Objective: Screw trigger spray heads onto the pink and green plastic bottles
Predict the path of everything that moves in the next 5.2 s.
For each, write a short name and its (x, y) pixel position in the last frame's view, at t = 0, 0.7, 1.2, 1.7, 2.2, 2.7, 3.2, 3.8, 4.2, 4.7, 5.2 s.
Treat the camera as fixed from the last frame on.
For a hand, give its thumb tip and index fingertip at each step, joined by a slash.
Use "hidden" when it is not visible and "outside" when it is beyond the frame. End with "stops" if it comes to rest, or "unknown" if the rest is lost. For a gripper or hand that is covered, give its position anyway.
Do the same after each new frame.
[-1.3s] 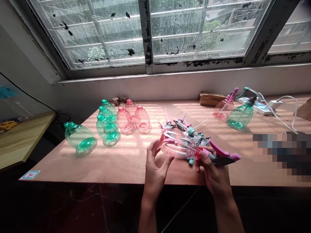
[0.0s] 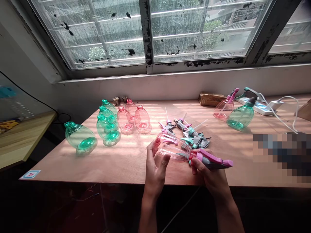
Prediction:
pink and grey trigger spray head: (212, 161) (218, 157) (211, 160) (218, 157) (213, 160) (218, 156) (212, 160) (220, 156) (210, 160) (216, 155) (213, 158)
left hand: (167, 153)/(158, 139) (173, 156)/(160, 139) (164, 150)/(155, 140) (172, 155)/(160, 139) (166, 152)/(157, 143) (174, 157)/(159, 138) (164, 151)/(155, 139) (174, 157)/(163, 143) (164, 151)/(157, 141) (175, 157)/(162, 139) (167, 150)/(159, 141)
right hand: (193, 157)/(193, 153) (200, 152)/(199, 150) (192, 158)/(192, 152) (199, 152)/(198, 150) (193, 157)/(193, 153) (200, 152)/(199, 151) (192, 157)/(192, 154) (202, 150)/(202, 150) (191, 156)/(192, 151) (197, 149)/(197, 149) (193, 153)/(193, 150)

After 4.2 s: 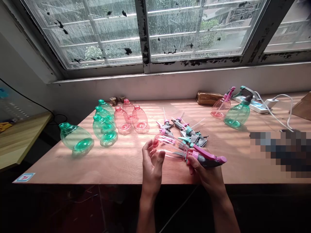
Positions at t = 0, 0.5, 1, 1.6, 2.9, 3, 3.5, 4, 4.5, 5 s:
pink and grey trigger spray head: (207, 159) (212, 154) (209, 157) (214, 157) (207, 160) (208, 159) (215, 156) stops
left hand: (161, 151)/(154, 141) (172, 156)/(159, 139) (164, 150)/(156, 141) (173, 157)/(159, 139) (164, 150)/(156, 140) (166, 151)/(157, 140) (173, 158)/(154, 138) (171, 154)/(159, 140) (167, 153)/(157, 140) (168, 153)/(160, 139)
right hand: (188, 155)/(189, 150) (194, 149)/(194, 148) (190, 153)/(190, 149) (194, 151)/(194, 150) (187, 156)/(191, 154) (189, 155)/(191, 151) (195, 151)/(195, 148) (194, 151)/(193, 148) (192, 153)/(193, 148) (193, 150)/(194, 147)

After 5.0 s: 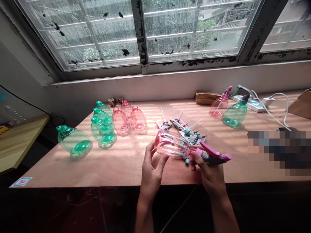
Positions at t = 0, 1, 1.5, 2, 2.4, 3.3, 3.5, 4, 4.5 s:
right hand: (192, 150)/(192, 147) (192, 150)/(192, 145) (187, 155)/(190, 151) (187, 155)/(189, 150) (193, 150)/(195, 147) (193, 150)/(194, 147) (193, 151)/(194, 148) (196, 149)/(195, 148) (191, 150)/(190, 149)

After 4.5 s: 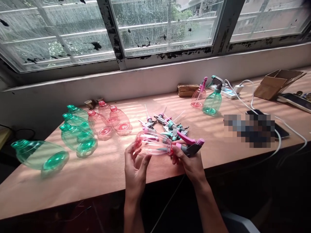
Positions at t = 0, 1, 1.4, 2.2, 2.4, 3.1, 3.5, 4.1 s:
pink plastic bottle: (154, 144) (150, 146) (158, 145) (156, 143) (159, 140) (160, 142) (152, 153) (151, 171)
pink and grey trigger spray head: (189, 148) (180, 142) (186, 138) (186, 140) (190, 137) (193, 136) (187, 147) (201, 171)
left hand: (149, 153)/(139, 142) (141, 150)/(134, 148) (153, 158)/(143, 141) (143, 153)/(138, 144) (147, 155)/(139, 144) (156, 159)/(139, 145) (142, 165)/(136, 144) (129, 170)/(130, 150)
right hand: (172, 146)/(172, 145) (168, 150)/(170, 146) (181, 144)/(182, 150) (172, 152)/(177, 154) (177, 149)/(179, 158) (183, 146)/(182, 153) (176, 159)/(177, 157) (182, 182)/(178, 169)

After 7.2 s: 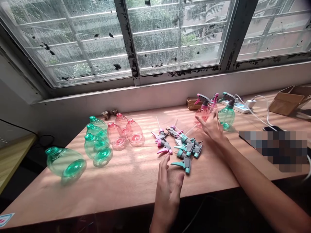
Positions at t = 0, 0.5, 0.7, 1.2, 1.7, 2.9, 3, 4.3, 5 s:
green plastic bottle: (98, 150) (98, 150) (98, 150) (98, 150) (130, 165) (155, 168) (157, 169) (164, 165) (163, 158)
teal and grey trigger spray head: (185, 163) (185, 163) (185, 163) (182, 162) (185, 161) (211, 148) (208, 150) (196, 166) (193, 171)
left hand: (179, 172)/(170, 155) (179, 173)/(169, 155) (169, 171)/(161, 154) (104, 136)/(77, 131) (136, 164)/(116, 152) (161, 174)/(136, 154) (160, 172)/(136, 153) (167, 172)/(145, 150) (163, 171)/(148, 152)
right hand: (197, 115)/(214, 108) (192, 160)/(194, 155) (180, 170)/(182, 155) (182, 166)/(180, 157) (186, 163)/(182, 159) (219, 155)/(219, 154) (216, 155)/(215, 152) (188, 165)/(186, 158) (181, 168)/(182, 165)

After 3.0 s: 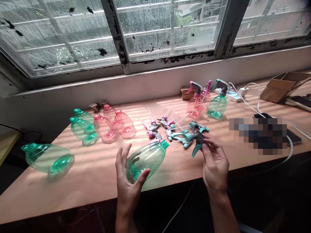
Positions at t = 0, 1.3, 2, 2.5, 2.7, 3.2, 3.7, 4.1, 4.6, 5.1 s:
green plastic bottle: (146, 161) (153, 157) (152, 150) (149, 155) stops
teal and grey trigger spray head: (197, 140) (184, 156) (181, 161) (181, 164) (182, 162) stops
left hand: (147, 165)/(123, 147) (154, 163)/(134, 143) (152, 163)/(137, 145) (147, 160)/(137, 147) (148, 162)/(137, 146) (147, 166)/(133, 149) (149, 163)/(135, 146) (149, 165)/(133, 153) (149, 166)/(134, 148) (147, 164)/(132, 150)
right hand: (204, 144)/(204, 142) (176, 155)/(174, 149) (169, 159)/(171, 156) (167, 166)/(170, 159) (168, 163)/(171, 158) (169, 160)/(171, 158) (169, 161)/(171, 159) (170, 161)/(172, 159) (172, 159)/(173, 157) (170, 160)/(171, 156)

